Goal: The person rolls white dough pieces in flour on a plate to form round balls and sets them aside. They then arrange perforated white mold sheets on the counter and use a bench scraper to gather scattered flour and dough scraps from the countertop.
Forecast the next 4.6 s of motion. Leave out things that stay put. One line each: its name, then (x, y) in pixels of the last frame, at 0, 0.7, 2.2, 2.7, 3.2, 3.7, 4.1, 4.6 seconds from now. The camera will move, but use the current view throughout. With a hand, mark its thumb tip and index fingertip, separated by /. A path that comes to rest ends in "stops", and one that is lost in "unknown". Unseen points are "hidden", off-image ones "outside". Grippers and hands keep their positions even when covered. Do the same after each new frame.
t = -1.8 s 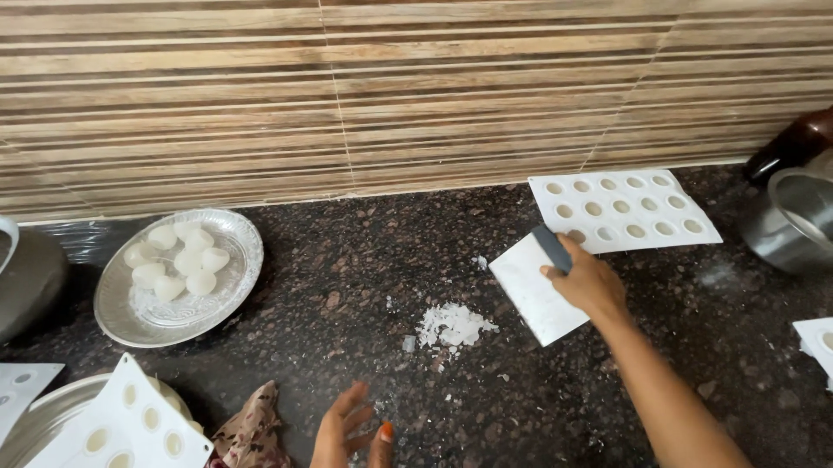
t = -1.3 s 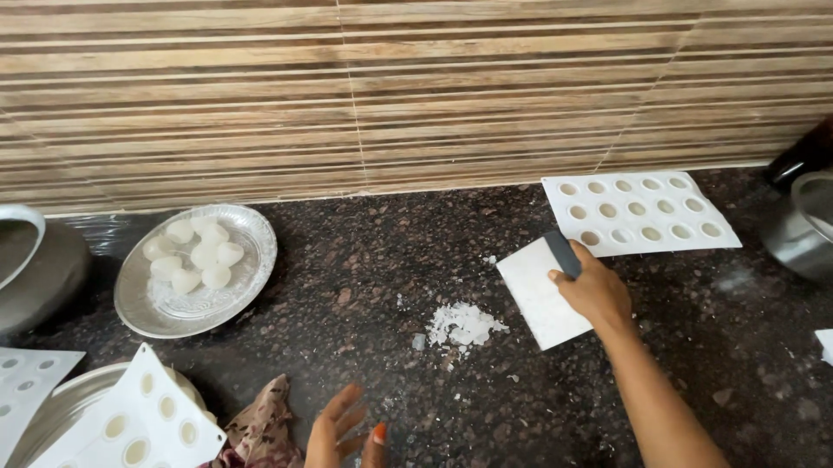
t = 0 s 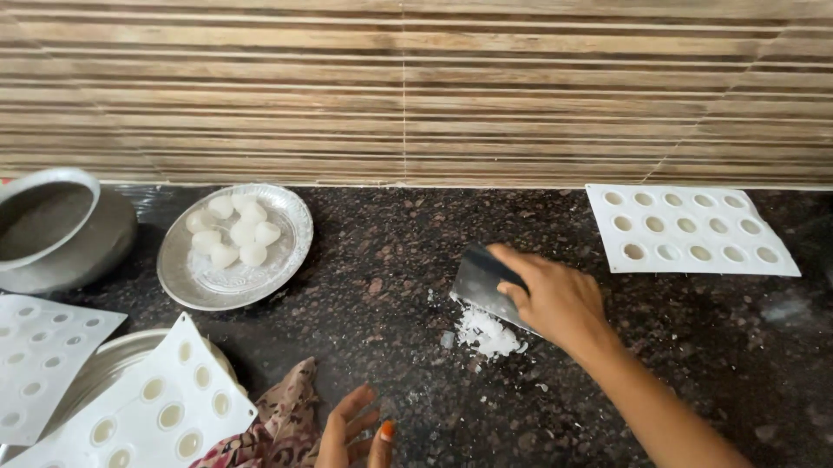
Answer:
steel bench scraper with dark handle: (495, 287) (523, 281) (467, 269) (456, 284) (447, 294) (470, 281) (532, 252) (488, 312)
left hand: (385, 415)/(355, 389) (376, 420)/(343, 398) (377, 418)/(349, 391) (376, 419)/(343, 397) (372, 419)/(341, 394) (387, 436)/(358, 403) (369, 437)/(340, 407) (379, 442)/(349, 409)
right hand: (505, 287)/(493, 247) (516, 270)/(516, 228) (462, 261)/(450, 222) (449, 272)/(424, 243) (467, 293)/(436, 292) (509, 277)/(480, 276) (540, 246)/(547, 225) (529, 324)/(508, 307)

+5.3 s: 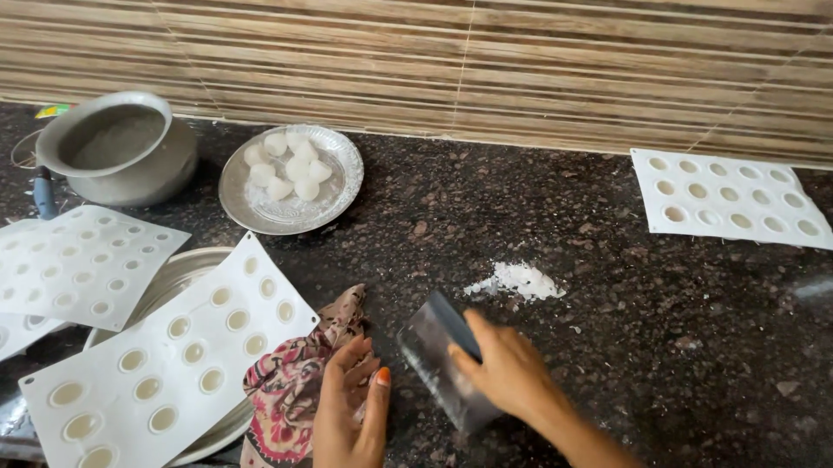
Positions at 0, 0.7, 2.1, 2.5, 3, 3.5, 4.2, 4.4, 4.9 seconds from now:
steel bench scraper with dark handle: (446, 360) (442, 387) (433, 443) (447, 430) (447, 422) (457, 414) (450, 395) (453, 422) (454, 403)
left hand: (381, 376)/(360, 340) (385, 377)/(365, 341) (355, 401)/(367, 369) (360, 396)/(380, 374) (355, 398)/(375, 374) stops
right hand: (456, 349)/(466, 331) (460, 379)/(460, 357) (425, 441)/(466, 445) (436, 434)/(476, 445) (439, 424)/(476, 434) (450, 425)/(489, 435) (445, 406)/(482, 414) (447, 416)/(484, 422) (452, 410)/(490, 416)

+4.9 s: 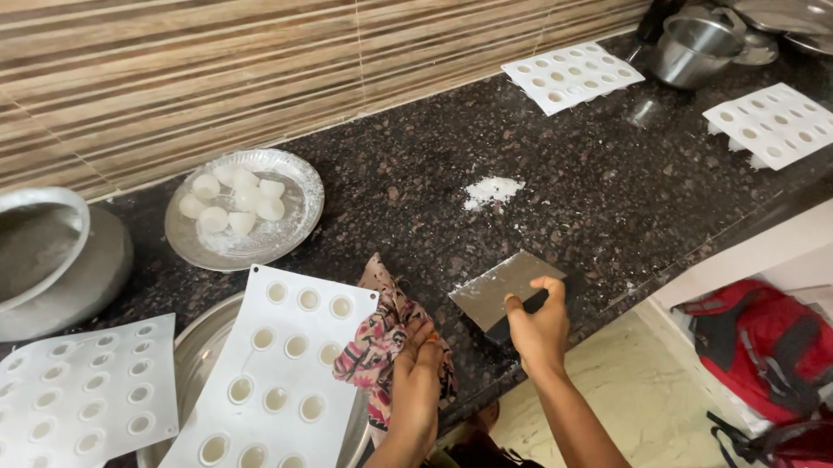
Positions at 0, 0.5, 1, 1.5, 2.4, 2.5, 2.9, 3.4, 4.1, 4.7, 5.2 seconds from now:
steel bench scraper with dark handle: (508, 295) (524, 309) (515, 301) (520, 304) (524, 296) (536, 316) (526, 291) (537, 310) (522, 300) (514, 242) (533, 208)
left hand: (432, 342)/(428, 323) (427, 341)/(423, 324) (428, 344)/(425, 327) (425, 341)/(423, 327) (424, 340)/(426, 328) (424, 340)/(428, 328) (424, 344)/(421, 333) (424, 344)/(425, 331) (432, 347)/(425, 330) (433, 329)/(421, 308) (465, 288)/(444, 279)
right hand: (511, 299)/(537, 285) (518, 306)/(540, 294) (517, 305)/(540, 293) (518, 305)/(542, 290) (524, 299)/(547, 284) (535, 318)/(558, 301) (531, 299)/(557, 286) (540, 313)/(563, 300) (528, 306)/(551, 293) (516, 242)/(529, 235) (544, 212)/(543, 202)

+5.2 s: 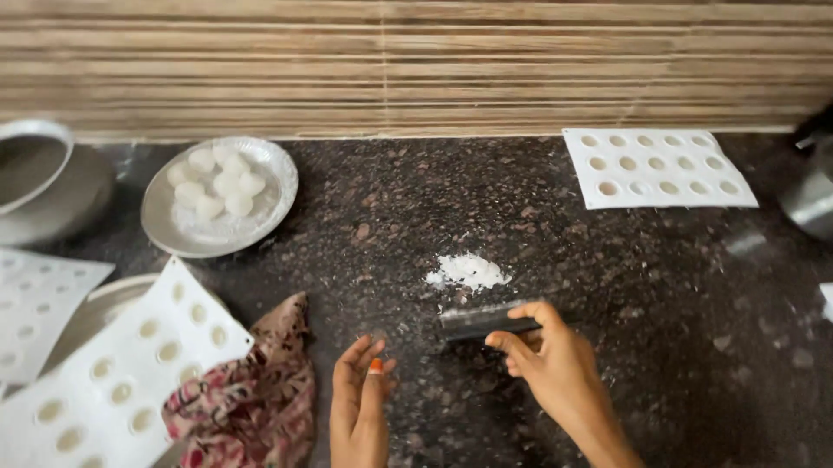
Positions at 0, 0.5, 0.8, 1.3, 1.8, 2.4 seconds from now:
steel bench scraper with dark handle: (492, 320) (480, 321) (517, 336) (562, 347) (421, 372) (454, 327)
left hand: (370, 369)/(365, 344) (407, 367)/(394, 346) (418, 361)/(407, 340) (412, 362)/(406, 342) (338, 358)/(328, 334) (359, 337)/(348, 313)
right hand: (497, 332)/(511, 317) (506, 323)/(507, 305) (534, 311)/(537, 304) (577, 327)/(580, 329) (434, 353)/(438, 345) (455, 313)/(466, 297)

